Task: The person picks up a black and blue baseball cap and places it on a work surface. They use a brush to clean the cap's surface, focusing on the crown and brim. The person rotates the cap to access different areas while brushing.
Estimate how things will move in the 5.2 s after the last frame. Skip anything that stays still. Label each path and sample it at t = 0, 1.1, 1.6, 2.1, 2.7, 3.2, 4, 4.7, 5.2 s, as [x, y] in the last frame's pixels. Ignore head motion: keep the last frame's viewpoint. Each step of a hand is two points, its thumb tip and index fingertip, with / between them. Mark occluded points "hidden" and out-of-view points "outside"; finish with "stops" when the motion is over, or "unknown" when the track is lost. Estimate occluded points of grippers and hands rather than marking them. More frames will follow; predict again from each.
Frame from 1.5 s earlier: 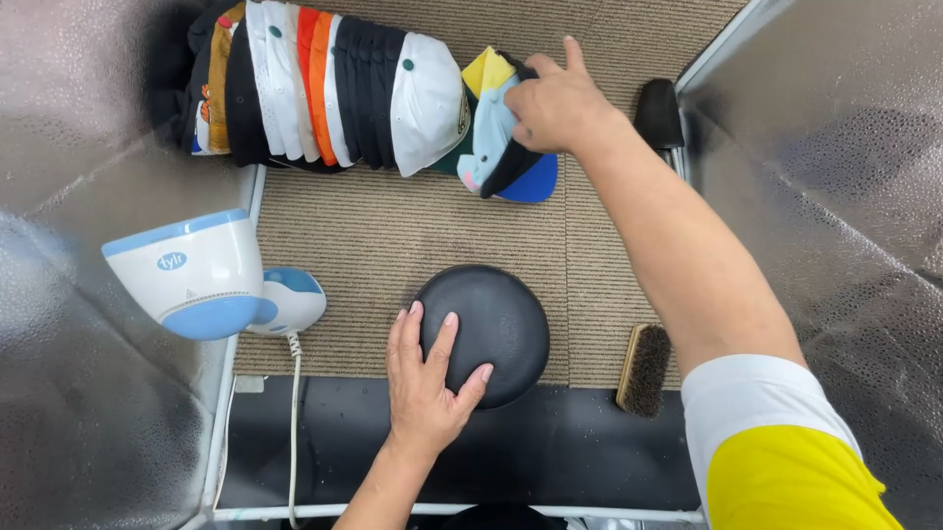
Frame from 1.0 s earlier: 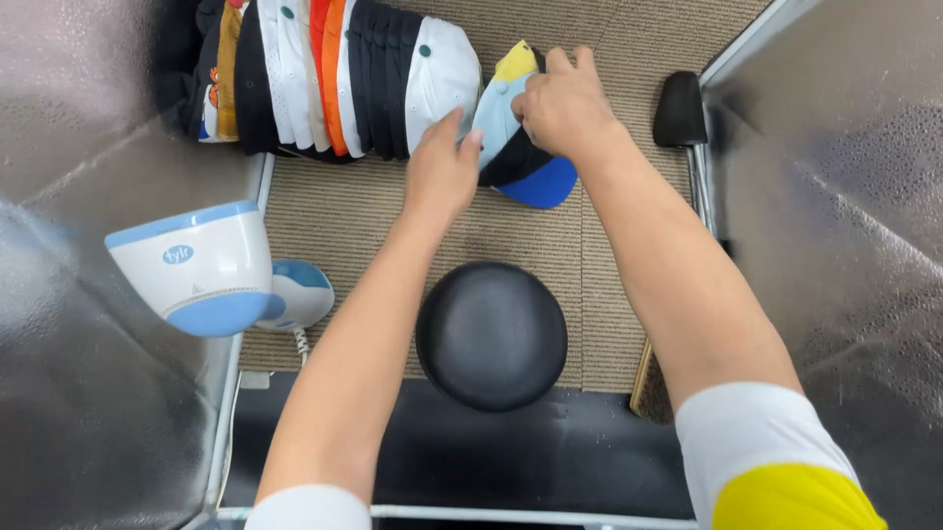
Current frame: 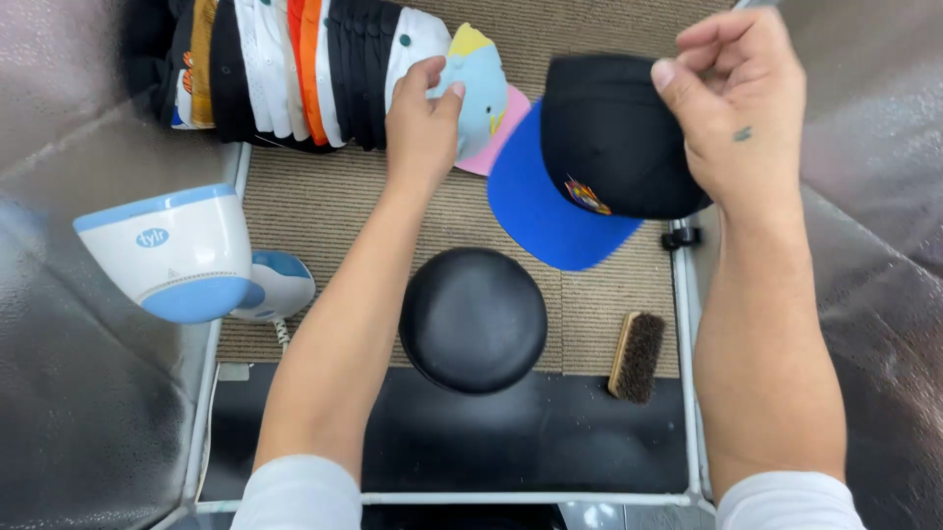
black baseball cap with blue brim: [601, 159] [477, 362] [469, 339] [465, 343] [468, 351] [466, 355] [468, 341] [466, 345] [482, 315]
light blue cap with pink brim: [479, 103] [475, 186] stops
left hand: [454, 87]/[443, 62] [389, 389]/[394, 374] [417, 431]/[412, 403] [424, 422]/[415, 417] [431, 434]/[420, 435] [380, 389]/[364, 375] [443, 249]/[456, 252] [421, 237]/[407, 256] [416, 362]/[416, 337]
right hand: [663, 65]/[690, 41] [535, 236]/[511, 212] [490, 220]/[489, 219] [486, 225]/[494, 221] [533, 369]/[546, 339] [555, 310]/[554, 300] [495, 253]/[492, 254] [520, 237]/[528, 262] [542, 354]/[543, 319]

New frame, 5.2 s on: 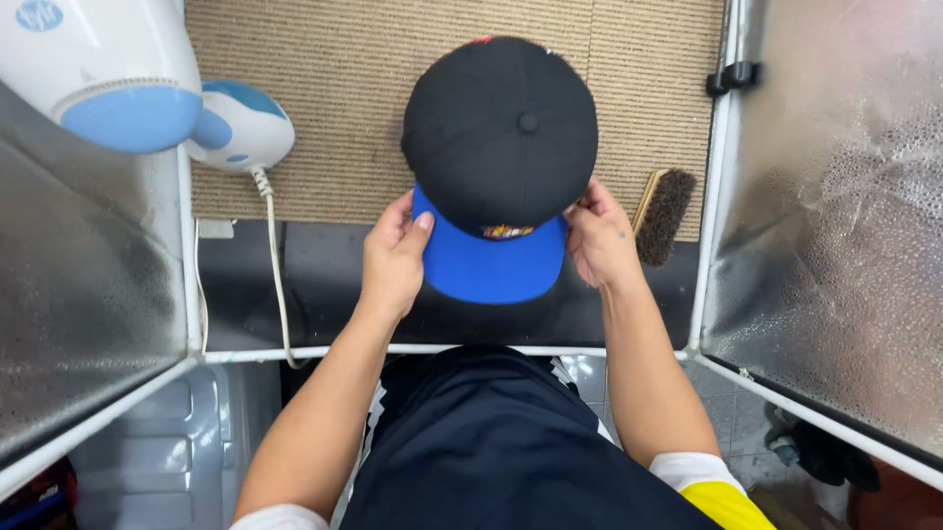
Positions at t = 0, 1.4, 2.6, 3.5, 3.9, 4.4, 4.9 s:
black baseball cap with blue brim: [498, 165] [488, 173] [489, 186] [495, 175] [494, 177] [497, 176] [504, 186]
wooden bristle brush: [663, 215] [648, 217] [451, 142] [525, 4] [508, 33] [601, 121] [586, 190]
left hand: [424, 215]/[422, 189] [419, 213]/[413, 190] [528, 239]/[528, 208] [524, 237]/[527, 209] [523, 242]/[531, 209] [523, 243]/[533, 208] [491, 191]/[489, 158]
right hand: [561, 213]/[565, 173] [642, 175]/[674, 150] [461, 174]/[444, 140] [535, 44]/[541, 1] [504, 22]/[509, 20] [573, 86]/[565, 79] [585, 185]/[591, 166]

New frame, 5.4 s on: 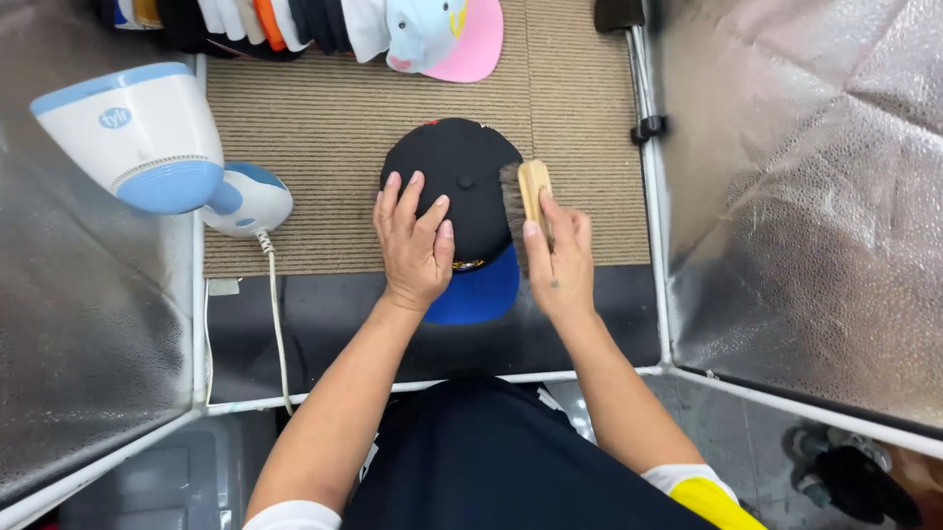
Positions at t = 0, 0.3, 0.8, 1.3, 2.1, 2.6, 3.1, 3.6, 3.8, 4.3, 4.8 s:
wooden bristle brush: [529, 206] [532, 218] [515, 137] [544, 236] [518, 142] [494, 112] [528, 167] [535, 236] [534, 218] [512, 133] [463, 196]
left hand: [447, 225]/[447, 201] [446, 223]/[447, 197] [444, 222]/[446, 197] [445, 221]/[447, 195] [443, 223]/[446, 198] [443, 223]/[445, 196] [442, 223]/[446, 195] [421, 267]/[395, 248] [417, 269]/[394, 252] [421, 267]/[399, 248] [450, 248]/[414, 192]
right hand: [533, 226]/[546, 193] [535, 238]/[550, 202] [526, 150]/[531, 122] [545, 249]/[555, 232] [523, 149]/[526, 140] [500, 122]/[501, 103] [518, 147]/[514, 141] [538, 238]/[541, 219] [544, 232]/[555, 194] [525, 136]/[527, 116] [453, 244]/[500, 215]

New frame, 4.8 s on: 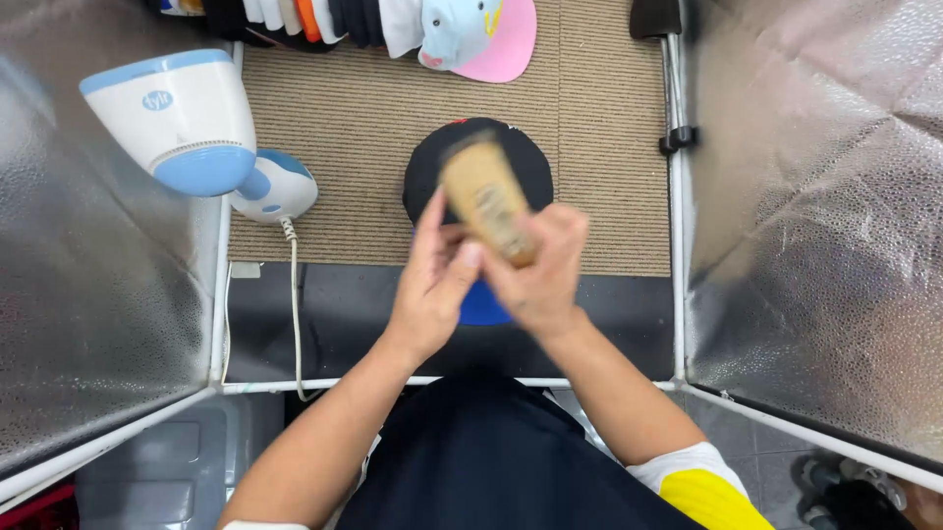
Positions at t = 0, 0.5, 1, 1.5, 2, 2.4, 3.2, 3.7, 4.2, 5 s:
wooden bristle brush: [488, 199] [402, 184] [456, 148] [411, 136] [413, 171] [389, 188] [421, 133] [540, 148] [464, 76] [386, 229]
left hand: [471, 251]/[439, 192] [423, 181]/[371, 143] [459, 179]/[456, 144] [411, 153]/[396, 123] [421, 198]/[395, 158] [398, 204]/[378, 178] [403, 133]/[398, 130] [528, 170]/[535, 153] [462, 83]/[457, 70] [403, 252]/[371, 217]
right hand: [474, 246]/[523, 220] [506, 206]/[543, 147] [497, 217]/[505, 186] [497, 217]/[507, 190] [501, 212]/[507, 187] [501, 205]/[505, 186] [473, 238]/[471, 234] [471, 247]/[468, 230] [470, 245]/[468, 231] [480, 127]/[469, 112]

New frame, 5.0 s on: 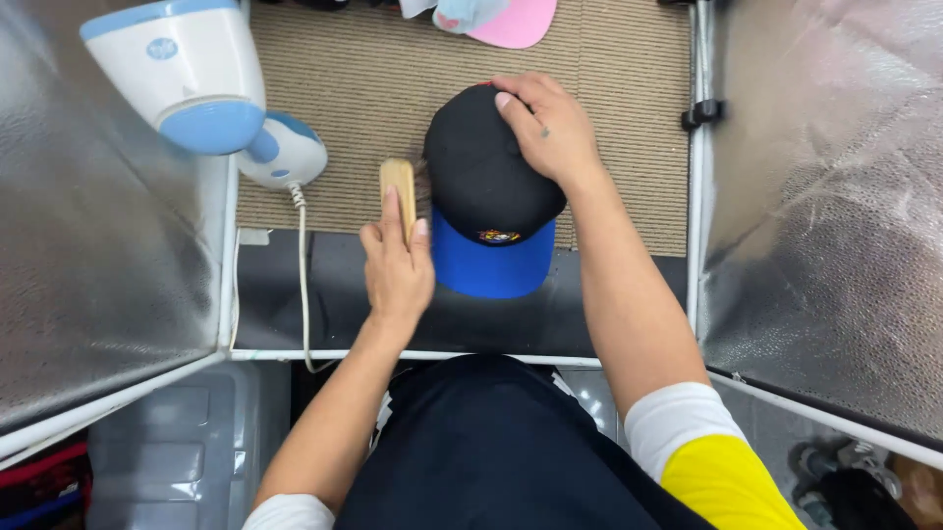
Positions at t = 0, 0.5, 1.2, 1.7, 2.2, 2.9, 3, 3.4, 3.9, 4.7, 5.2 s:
wooden bristle brush: [404, 202] [510, 216] [475, 199] [391, 206] [399, 180] [409, 215] [406, 192] [504, 181] [467, 105] [464, 194] [565, 64]
left hand: [420, 226]/[388, 189] [508, 257]/[520, 211] [481, 244]/[481, 197] [412, 238]/[388, 196] [411, 199]/[382, 165] [417, 227]/[395, 198] [420, 217]/[385, 178] [503, 224]/[507, 180] [462, 138]/[459, 101] [445, 239]/[419, 210] [446, 247]/[449, 249]
right hand: [505, 96]/[493, 81] [510, 102]/[495, 88] [508, 102]/[495, 87] [511, 102]/[496, 88] [513, 99]/[500, 84] [510, 103]/[496, 90] [511, 102]/[497, 87] [534, 95]/[519, 84] [541, 91]/[526, 83] [474, 227]/[456, 193] [573, 96]/[588, 63]

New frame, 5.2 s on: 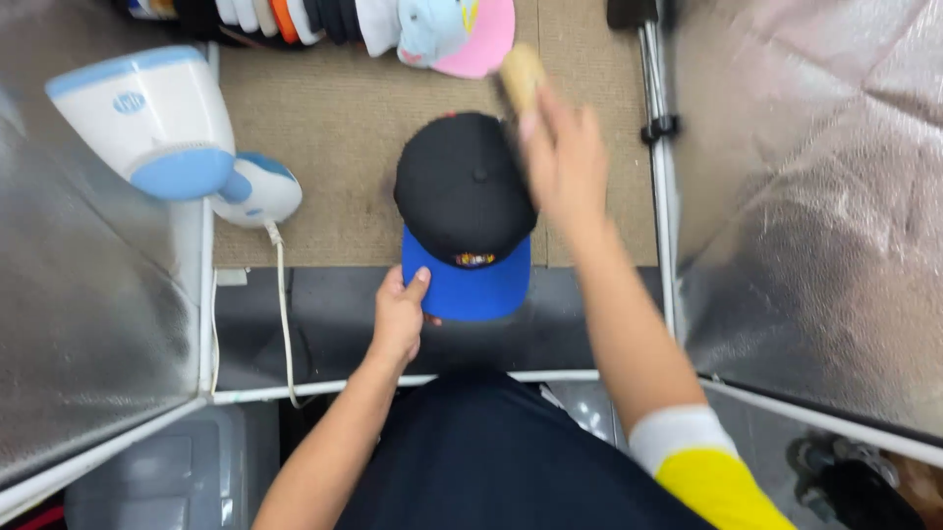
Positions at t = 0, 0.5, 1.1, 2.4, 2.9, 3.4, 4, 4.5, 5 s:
wooden bristle brush: [522, 91] [505, 246] [584, 249] [563, 253] [418, 280] [469, 315] [543, 252] [570, 209] [498, 254]
left hand: [423, 269]/[427, 270] [425, 268]/[425, 266] [410, 273]/[421, 273] [412, 288]/[422, 292] [431, 312]/[432, 291] [443, 308]/[442, 294] [440, 301]/[437, 294] stops
right hand: [531, 120]/[544, 89] [510, 284]/[520, 254] [566, 274]/[596, 245] [558, 275]/[572, 253] [422, 317]/[420, 283] [484, 338]/[476, 298] [558, 251]/[553, 248] [551, 238]/[598, 208] [495, 288]/[520, 249]

